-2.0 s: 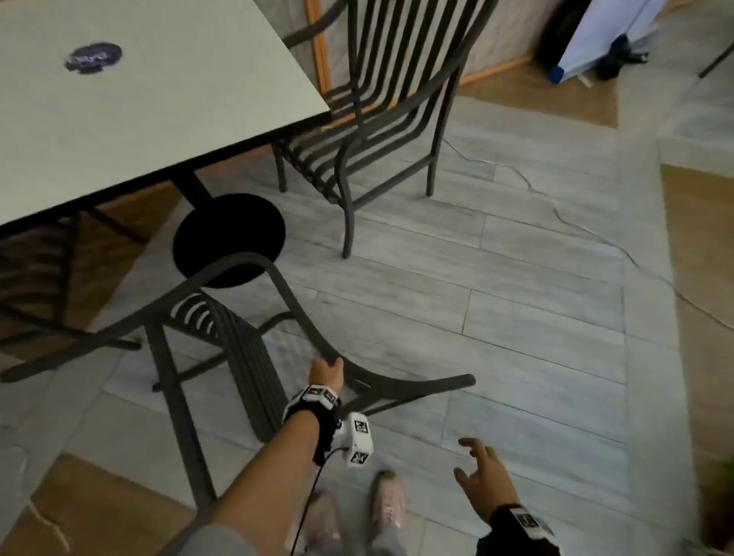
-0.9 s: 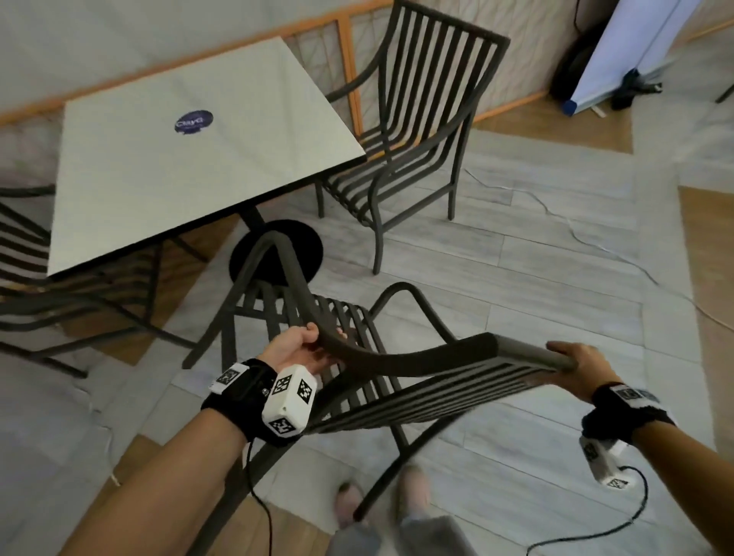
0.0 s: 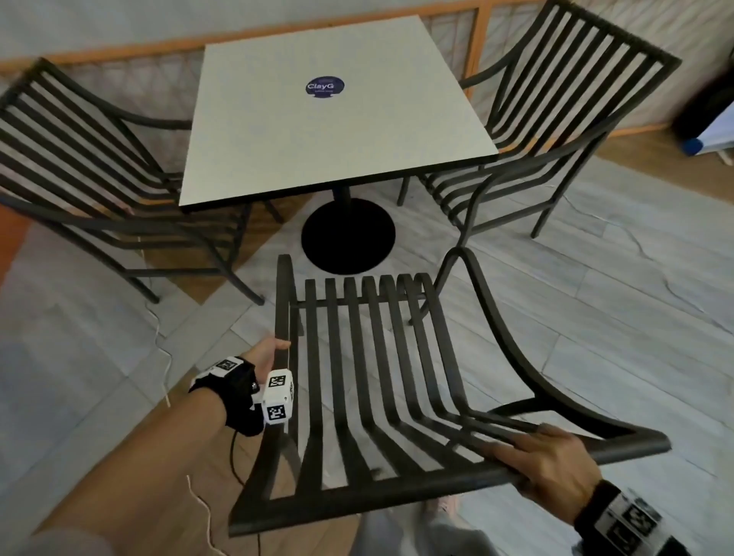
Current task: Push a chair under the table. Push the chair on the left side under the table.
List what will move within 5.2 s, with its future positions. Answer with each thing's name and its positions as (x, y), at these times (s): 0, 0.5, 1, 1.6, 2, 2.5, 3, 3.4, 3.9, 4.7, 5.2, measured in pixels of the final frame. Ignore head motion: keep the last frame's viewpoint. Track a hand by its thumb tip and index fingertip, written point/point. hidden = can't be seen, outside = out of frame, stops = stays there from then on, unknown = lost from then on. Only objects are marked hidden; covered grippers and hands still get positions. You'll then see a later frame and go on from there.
dark slatted metal armchair: (384, 401) (368, 384) (358, 331) (343, 272) (340, 250) (345, 268) stops
dark slatted metal armchair: (132, 189) (132, 189) (132, 189) (132, 189) (132, 189) (132, 189) (132, 189) (132, 189) (130, 198) (163, 200) (170, 203)
left hand: (287, 346)/(289, 359) (271, 346)/(275, 364) (258, 319)/(252, 314) (265, 296)/(271, 295) (260, 267)/(267, 268) (196, 304)/(214, 263) (74, 308)/(90, 309) (57, 251)/(72, 253) (66, 243)/(82, 226) (96, 237)/(116, 221) (96, 222)/(115, 203)
right hand: (507, 465)/(484, 453) (427, 480)/(415, 456) (391, 373)/(390, 366) (376, 280)/(379, 279) (368, 267)/(367, 264) (260, 303)/(253, 261) (31, 238)/(32, 225) (58, 212)/(67, 210) (134, 230)/(137, 223) (183, 211)/(184, 208) (176, 214)/(174, 207)

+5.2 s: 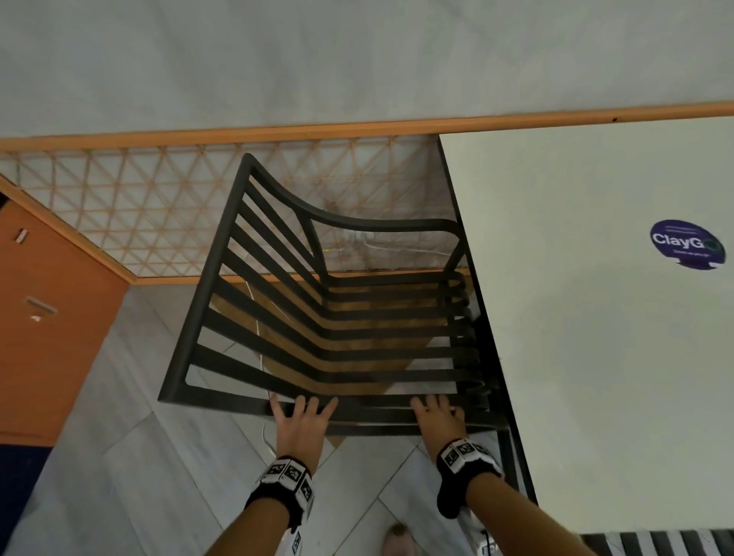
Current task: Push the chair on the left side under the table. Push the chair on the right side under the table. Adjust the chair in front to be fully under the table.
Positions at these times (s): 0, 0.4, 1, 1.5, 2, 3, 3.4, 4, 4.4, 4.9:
dark slatted metal armchair: (659, 542) (659, 542) (659, 542) (659, 542) (659, 542) (659, 542) (659, 542) (659, 542) (678, 546) (675, 544)
dark slatted metal armchair: (338, 327) (365, 356) stops
left hand: (309, 437)/(331, 396) (436, 508)/(428, 478) outside outside outside outside outside outside outside outside
right hand: (430, 430)/(416, 404) (484, 517)/(475, 499) outside outside outside outside outside outside outside outside

